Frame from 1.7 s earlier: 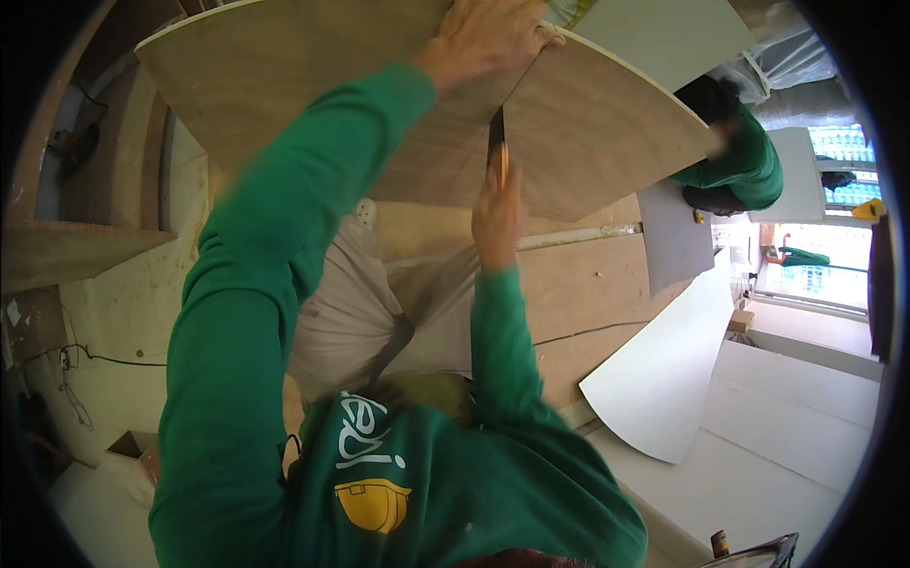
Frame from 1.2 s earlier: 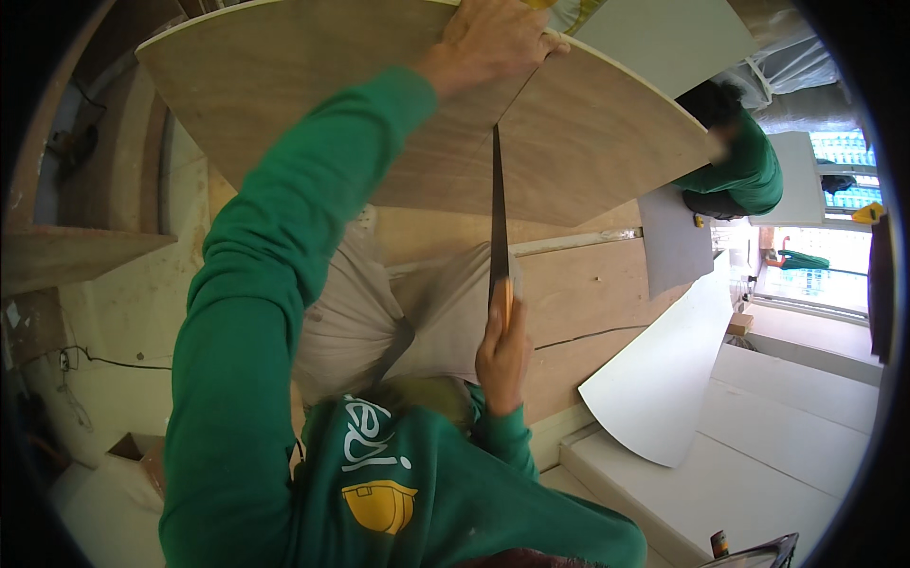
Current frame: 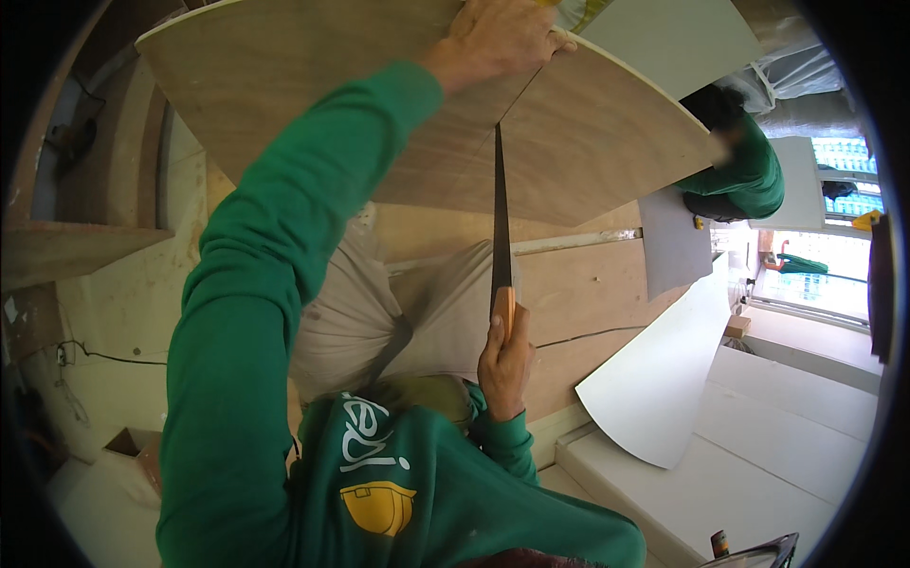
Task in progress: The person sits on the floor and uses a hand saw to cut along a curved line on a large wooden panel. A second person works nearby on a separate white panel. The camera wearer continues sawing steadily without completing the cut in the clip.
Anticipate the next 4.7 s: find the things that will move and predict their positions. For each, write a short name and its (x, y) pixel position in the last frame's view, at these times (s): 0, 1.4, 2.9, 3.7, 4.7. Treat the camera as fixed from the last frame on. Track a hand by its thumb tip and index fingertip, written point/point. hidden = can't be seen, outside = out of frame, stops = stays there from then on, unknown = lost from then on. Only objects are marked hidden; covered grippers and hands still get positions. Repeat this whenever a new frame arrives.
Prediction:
hand saw with orange handle: (502, 258) (507, 155) (498, 180) (499, 261) (502, 145)
right hand: (497, 317)/(507, 298) (498, 193)/(511, 186) (491, 220)/(504, 209) (495, 314)/(503, 298) (496, 176)/(505, 171)

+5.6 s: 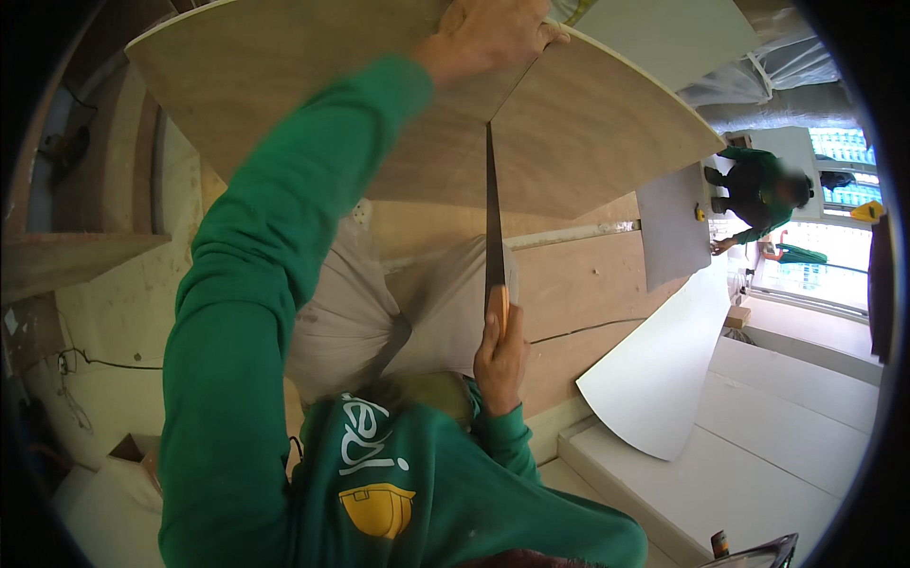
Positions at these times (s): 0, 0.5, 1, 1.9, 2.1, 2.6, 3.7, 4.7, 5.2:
hand saw with orange handle: (495, 256) (493, 229) (496, 163) (495, 234) (502, 130) (500, 169) (497, 254) (498, 160) (493, 151)
left hand: (563, 31)/(530, 20) (565, 30)/(530, 19) (569, 34)/(532, 25) (565, 33)/(533, 26) (578, 38)/(543, 30) (580, 38)/(548, 28) (563, 28)/(542, 16) (570, 36)/(538, 23) (573, 33)/(545, 19)
right hand: (491, 302)/(501, 286) (487, 283)/(497, 269) (491, 197)/(501, 190) (492, 286)/(504, 270) (492, 150)/(502, 149) (495, 209)/(504, 199) (496, 310)/(502, 290) (492, 192)/(504, 183) (490, 174)/(497, 174)

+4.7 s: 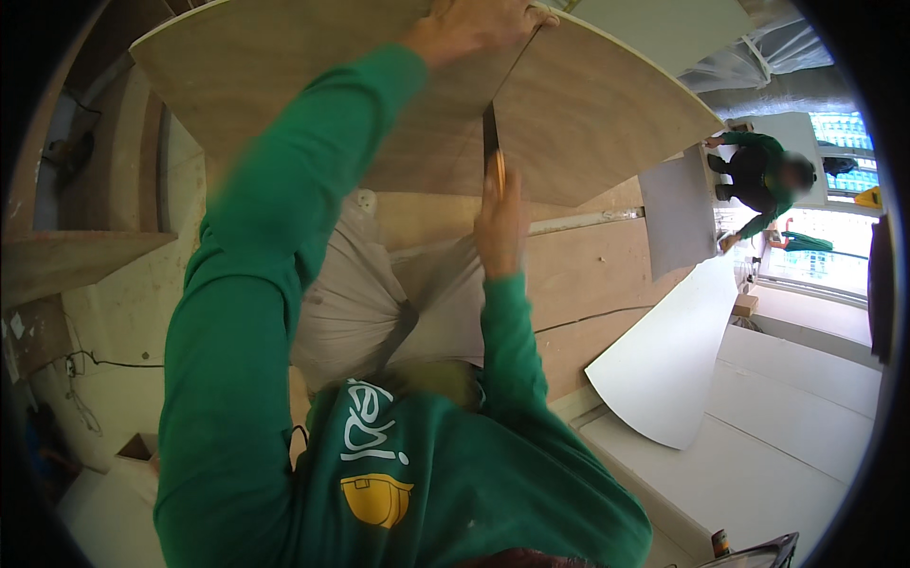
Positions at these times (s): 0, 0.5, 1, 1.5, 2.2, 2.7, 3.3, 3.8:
hand saw with orange handle: (493, 148) (489, 139) (498, 137) (494, 216) (495, 151) (492, 232) (495, 243) (492, 217)
right hand: (489, 179)/(501, 170) (487, 162)/(494, 161) (491, 165)/(502, 158) (494, 258)/(502, 243) (494, 184)/(499, 178) (494, 285)/(501, 268) (497, 296)/(504, 277) (495, 268)/(498, 257)

